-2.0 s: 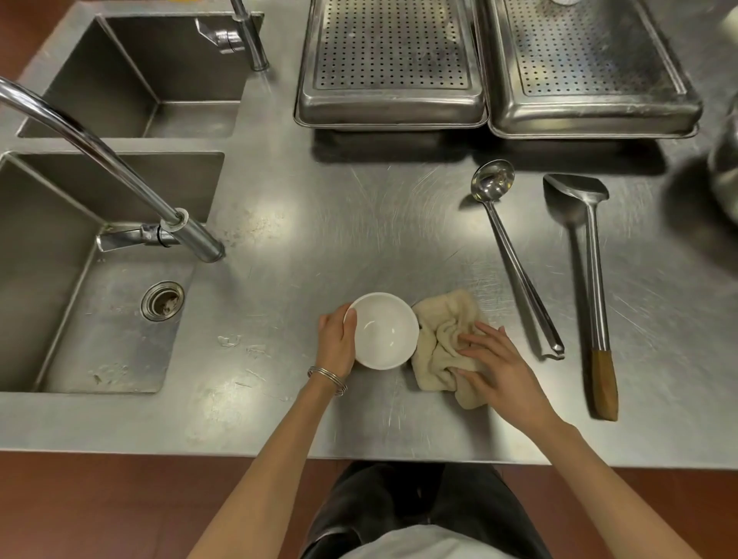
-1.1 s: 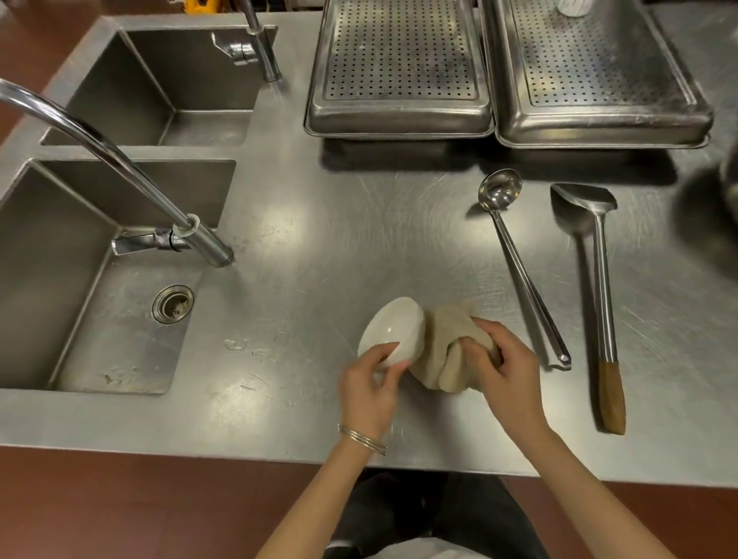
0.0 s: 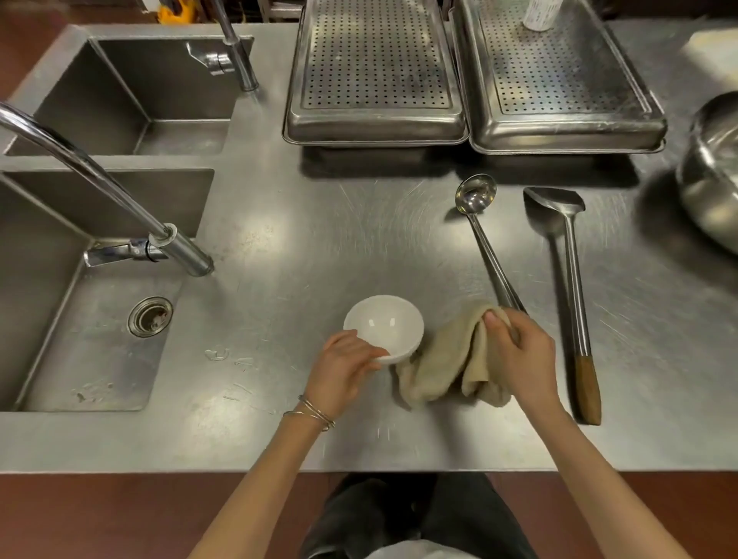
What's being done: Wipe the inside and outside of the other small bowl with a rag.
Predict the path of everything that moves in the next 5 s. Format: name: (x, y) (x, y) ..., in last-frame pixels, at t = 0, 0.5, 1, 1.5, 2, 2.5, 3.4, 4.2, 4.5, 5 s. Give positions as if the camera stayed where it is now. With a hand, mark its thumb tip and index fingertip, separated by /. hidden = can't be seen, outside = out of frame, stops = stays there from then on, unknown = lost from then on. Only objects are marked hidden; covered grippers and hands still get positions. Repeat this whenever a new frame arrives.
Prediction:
small white bowl: (385, 328) (381, 337) (376, 338) (381, 343) (385, 344) (389, 362) (388, 338) (394, 332) (406, 328) (406, 341)
beige rag: (457, 357) (449, 350) (424, 373) (427, 370) (424, 359) (432, 360) (438, 376) (439, 372) (427, 352) (448, 341)
left hand: (377, 357)/(380, 353) (357, 369)/(370, 346) (371, 363)/(384, 370) (365, 371)/(372, 367) (364, 355)/(361, 317) (369, 371)/(371, 322) (359, 347)/(358, 313) (410, 383)/(406, 368) (419, 355)/(411, 344) (403, 341)/(408, 332)
right hand: (486, 313)/(478, 311) (459, 305)/(456, 297) (383, 346)/(388, 342) (413, 347)/(398, 341) (424, 353)/(414, 328) (408, 377)/(398, 372) (439, 367)/(429, 341) (428, 326)/(445, 325) (415, 326)/(421, 317) (427, 329)/(429, 319)

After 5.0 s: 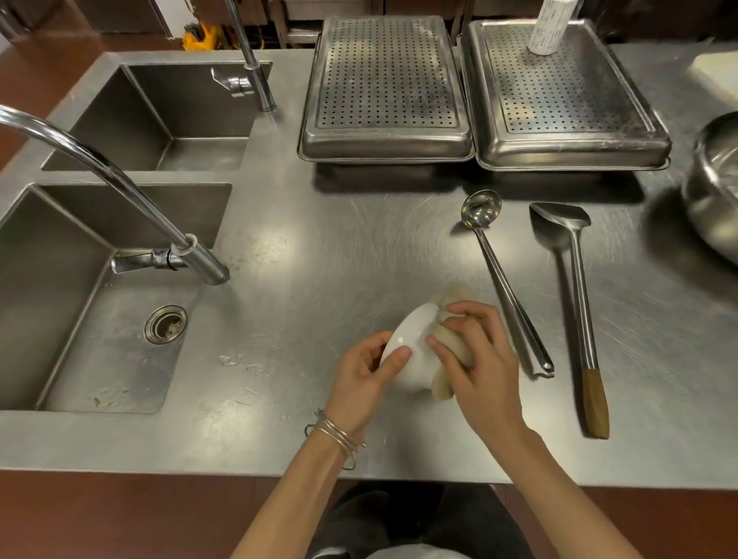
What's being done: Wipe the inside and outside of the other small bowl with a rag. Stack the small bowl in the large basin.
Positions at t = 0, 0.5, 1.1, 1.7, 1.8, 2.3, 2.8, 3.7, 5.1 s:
small white bowl: (413, 347) (392, 315) (411, 327) (397, 336) (396, 334) (393, 322) (397, 323) (479, 349) outside
beige rag: (452, 346) (424, 349) (454, 341) (446, 348) (442, 360) (428, 370) (427, 361) (452, 370) (452, 370)
left hand: (409, 347)/(414, 339) (379, 322)/(390, 313) (390, 338)/(400, 322) (377, 343)/(384, 320) (368, 340)/(376, 318) (370, 321)/(375, 312) (393, 331)/(387, 315) (455, 369)/(460, 331) outside
right hand: (432, 335)/(435, 326) (419, 341)/(414, 324) (439, 317)/(432, 309) (439, 329)/(450, 313) (439, 340)/(453, 331) (426, 363)/(431, 346) (420, 350)/(424, 334) (521, 361)/(515, 328) outside

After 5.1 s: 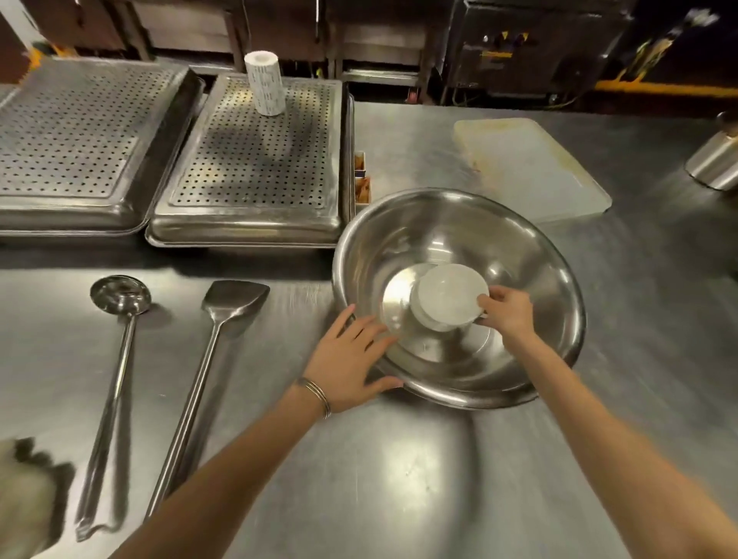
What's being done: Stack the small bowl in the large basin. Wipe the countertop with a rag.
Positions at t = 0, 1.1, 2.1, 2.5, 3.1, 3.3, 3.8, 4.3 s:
beige rag: (23, 501) (23, 501) (23, 501) (11, 509) (93, 323) (69, 367) outside outside
left hand: (401, 376)/(390, 338) (317, 383)/(317, 339) outside outside outside outside outside outside
right hand: (480, 303)/(476, 293) (442, 323)/(453, 288) outside outside (1, 325)/(26, 310) outside outside outside

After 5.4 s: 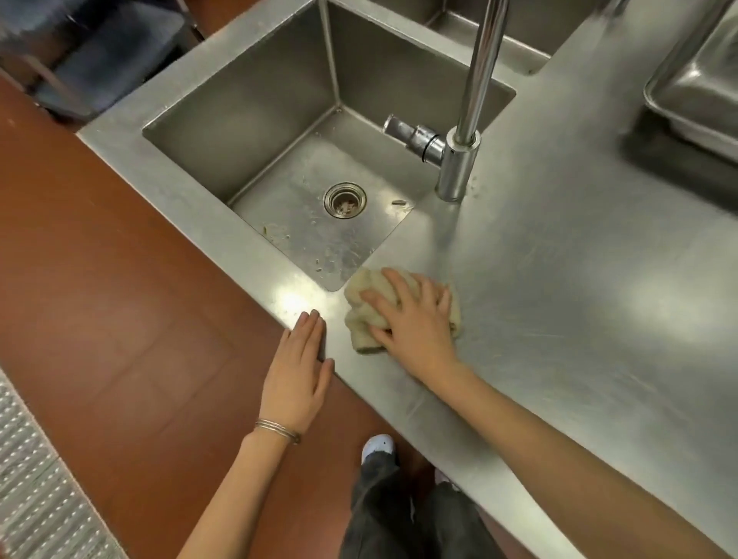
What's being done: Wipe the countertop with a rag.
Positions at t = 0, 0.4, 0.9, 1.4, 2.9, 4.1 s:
beige rag: (399, 308) (408, 296) (489, 322) (540, 378) (631, 329) (427, 357)
left hand: (331, 354)/(322, 317) (294, 350)/(311, 314) (364, 339)/(376, 303) (457, 352)/(457, 312) (533, 375)/(532, 329) (331, 351)/(338, 316)
right hand: (370, 325)/(367, 296) (374, 294)/(388, 270) (456, 316)/(478, 293) (505, 380)/(529, 352) (591, 333)/(602, 305) (417, 376)/(413, 338)

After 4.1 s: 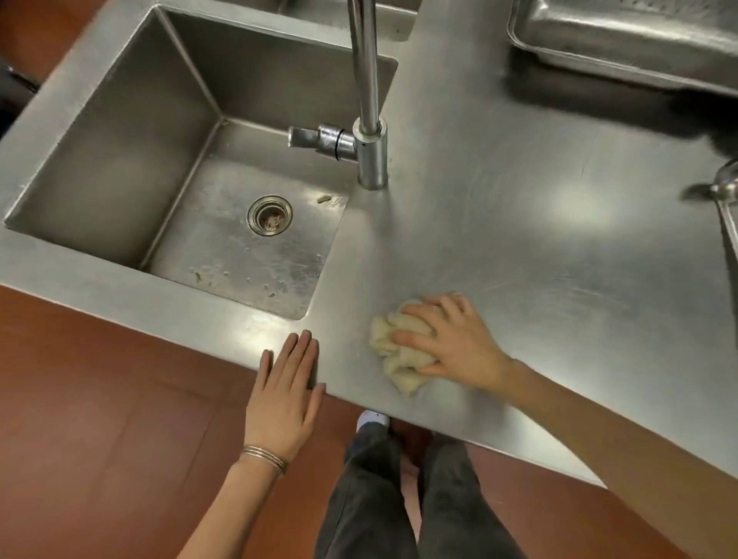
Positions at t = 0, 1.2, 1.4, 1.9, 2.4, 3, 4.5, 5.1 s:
beige rag: (413, 345) (595, 384) (604, 326) (628, 325) (573, 165) (598, 358) (605, 348) (665, 351)
left hand: (322, 377)/(314, 339) (512, 335)/(513, 292) (542, 314)/(534, 272) (554, 307)/(546, 266) (555, 308)/(543, 266) (546, 315)/(537, 275) (513, 339)/(504, 300) (699, 305)/(659, 276)
right hand: (410, 365)/(393, 332) (571, 381)/(582, 350) (583, 328)/(592, 297) (611, 331)/(621, 303) (550, 163)/(561, 144) (575, 367)/(592, 335) (586, 353)/(611, 324) outside

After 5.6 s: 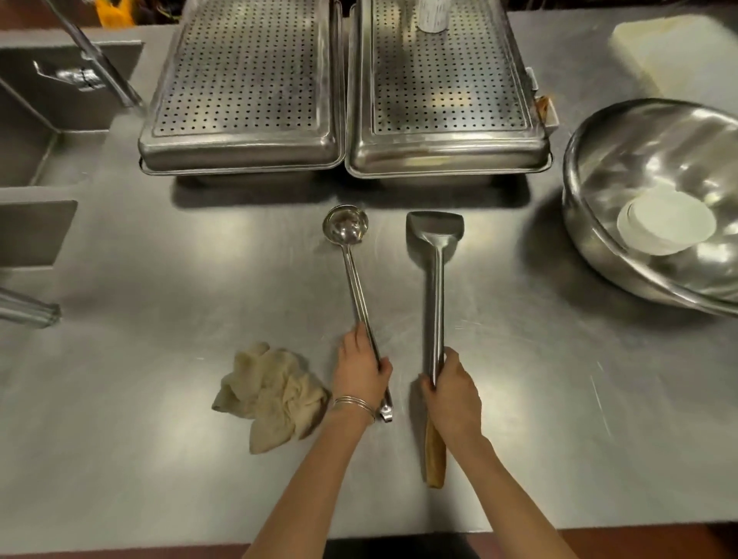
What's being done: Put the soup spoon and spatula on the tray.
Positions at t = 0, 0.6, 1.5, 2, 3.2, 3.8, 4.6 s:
steel soup ladle: (361, 311) (348, 314) (463, 344) (632, 435) outside outside outside
steel spatula with wooden handle: (437, 340) (453, 348) (600, 505) outside outside outside outside
left hand: (385, 356)/(361, 320) (352, 357)/(348, 351) (412, 406)/(411, 419) (552, 485)/(563, 506) outside outside outside
right hand: (425, 375)/(441, 350) (443, 367)/(448, 359) (571, 527)/(578, 530) outside outside outside outside

